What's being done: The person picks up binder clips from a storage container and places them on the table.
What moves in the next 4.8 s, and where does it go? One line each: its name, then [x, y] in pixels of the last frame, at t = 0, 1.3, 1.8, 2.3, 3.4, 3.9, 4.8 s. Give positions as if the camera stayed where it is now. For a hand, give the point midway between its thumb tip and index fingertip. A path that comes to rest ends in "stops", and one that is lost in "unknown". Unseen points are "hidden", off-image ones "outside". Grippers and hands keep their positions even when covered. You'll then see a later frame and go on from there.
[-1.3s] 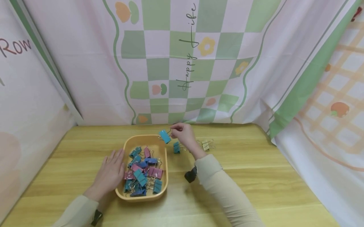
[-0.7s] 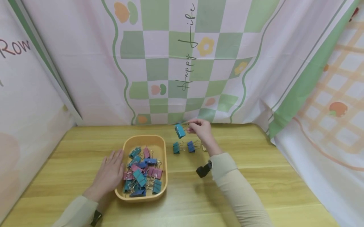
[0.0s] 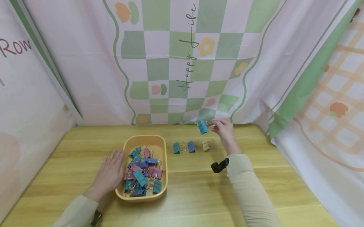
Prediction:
teal binder clip: [202, 127] [219, 144] stops
right hand: [220, 122] [235, 140] [237, 142] [239, 142] [218, 119] [195, 121] [161, 133]

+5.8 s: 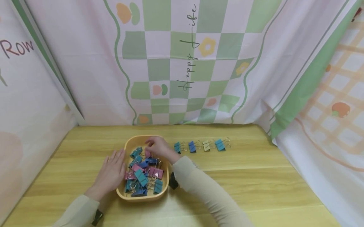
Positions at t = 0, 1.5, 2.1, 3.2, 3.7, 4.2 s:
pink binder clip: [148, 153] [147, 143] [166, 130] [199, 121] [216, 124] [229, 130]
right hand: [153, 146] [161, 136] [181, 123] [216, 116] [231, 120] [246, 127]

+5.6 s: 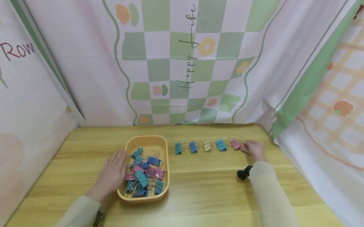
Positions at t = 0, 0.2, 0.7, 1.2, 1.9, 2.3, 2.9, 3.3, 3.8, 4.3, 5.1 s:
pink binder clip: [159, 174] [159, 174] [159, 174] [159, 174] [159, 174] [159, 174] [159, 174] [159, 174] [158, 176] [159, 176] [169, 154]
right hand: [254, 141] [255, 139] [247, 120] [220, 115] [186, 133] [171, 149] [165, 156] [164, 160] [163, 166] [165, 165] [183, 146]

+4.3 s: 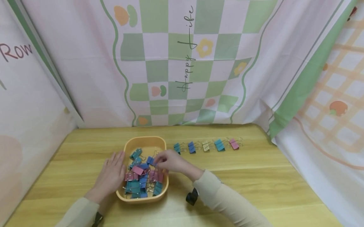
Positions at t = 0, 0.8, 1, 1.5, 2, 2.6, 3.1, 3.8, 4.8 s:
pink binder clip: [158, 176] [168, 154] [174, 153] [179, 161] stops
right hand: [164, 165] [182, 146] [189, 146] [193, 153] [192, 151] [194, 151] [198, 146] [179, 138] [161, 150]

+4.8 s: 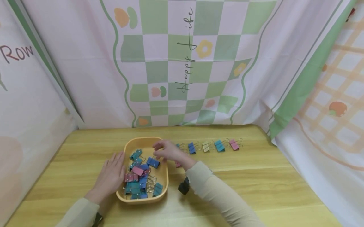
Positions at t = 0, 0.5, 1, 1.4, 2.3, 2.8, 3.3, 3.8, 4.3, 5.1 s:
dark blue binder clip: [153, 163] [152, 164] [153, 167] [153, 166] [156, 157] [166, 153] [179, 151] [189, 151] [195, 157] [195, 161]
right hand: [161, 151] [159, 155] [157, 160] [157, 159] [165, 150] [177, 146] [191, 144] [201, 143] [207, 149] [209, 153]

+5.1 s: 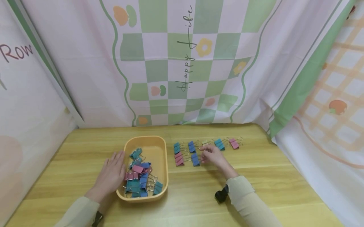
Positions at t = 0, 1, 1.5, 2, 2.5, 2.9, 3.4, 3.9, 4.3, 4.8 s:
right hand: [209, 151] [201, 136] [179, 135] [159, 142] [147, 153] [144, 158] [142, 162] [145, 162] [151, 160] [155, 160]

